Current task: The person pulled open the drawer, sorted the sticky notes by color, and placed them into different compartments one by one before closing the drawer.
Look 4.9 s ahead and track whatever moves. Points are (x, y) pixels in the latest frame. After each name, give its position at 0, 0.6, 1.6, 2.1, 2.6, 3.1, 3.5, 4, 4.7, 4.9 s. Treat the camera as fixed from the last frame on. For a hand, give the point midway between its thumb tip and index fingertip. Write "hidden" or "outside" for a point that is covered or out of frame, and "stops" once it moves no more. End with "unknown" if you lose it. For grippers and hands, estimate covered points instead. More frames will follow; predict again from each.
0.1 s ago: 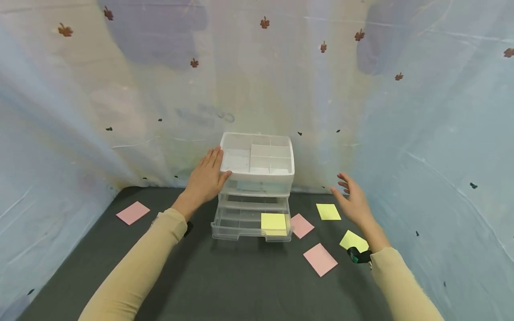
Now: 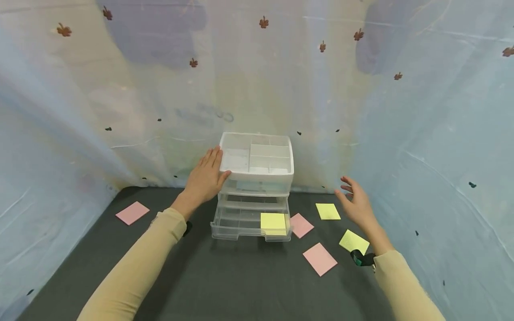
yellow sticky note pad: (353, 243) (353, 243) (354, 244) (354, 246) (353, 247) (353, 247) (350, 242) (342, 229) (323, 216) (316, 214)
right hand: (337, 183) (354, 218) (357, 243) (358, 244) (358, 243) (359, 240) (357, 234) (349, 222) (330, 208) (322, 206)

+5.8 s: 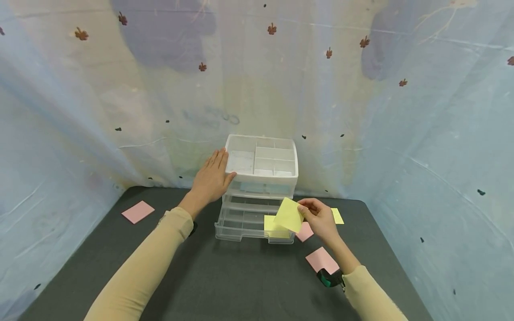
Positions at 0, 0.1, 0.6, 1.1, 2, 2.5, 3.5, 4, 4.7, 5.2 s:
yellow sticky note pad: (290, 215) (287, 215) (273, 213) (262, 218) (256, 220) stops
right hand: (295, 206) (292, 206) (278, 204) (265, 209) (256, 213) (256, 216) (255, 219) (257, 213) (284, 202) (314, 200)

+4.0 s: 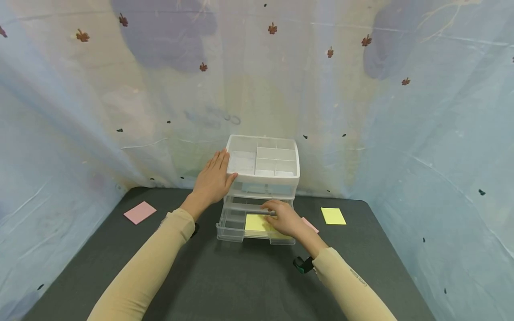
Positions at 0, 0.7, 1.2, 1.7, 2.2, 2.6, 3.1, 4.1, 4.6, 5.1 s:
right hand: (259, 214) (286, 203) (315, 200) (334, 199) (335, 208) (335, 212) (335, 214) (338, 217) stops

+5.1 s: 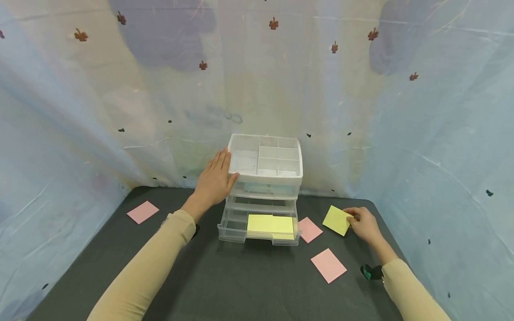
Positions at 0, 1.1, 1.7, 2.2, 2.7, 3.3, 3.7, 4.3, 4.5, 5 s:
yellow sticky note pad: (337, 220) (320, 208) (300, 206) (281, 207) (265, 211) (249, 215) (241, 219) stops
right hand: (344, 215) (328, 202) (308, 201) (288, 200) (269, 205) (252, 209) (244, 210) (238, 213) stops

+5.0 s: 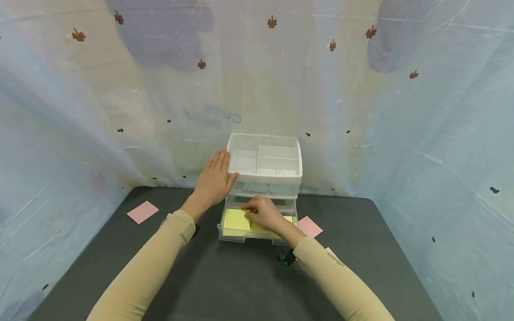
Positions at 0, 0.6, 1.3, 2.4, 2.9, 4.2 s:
right hand: (239, 213) (240, 217) (242, 217) (251, 209) (256, 224) (251, 238)

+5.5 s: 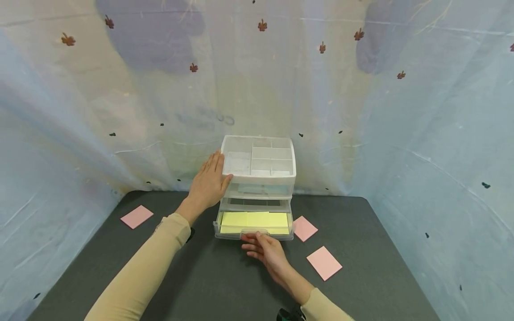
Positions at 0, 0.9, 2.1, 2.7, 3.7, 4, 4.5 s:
clear plastic drawer: (254, 225) (255, 215) (255, 207) stops
right hand: (246, 234) (246, 224) (248, 211) (248, 207) (248, 220) (250, 220) (252, 219)

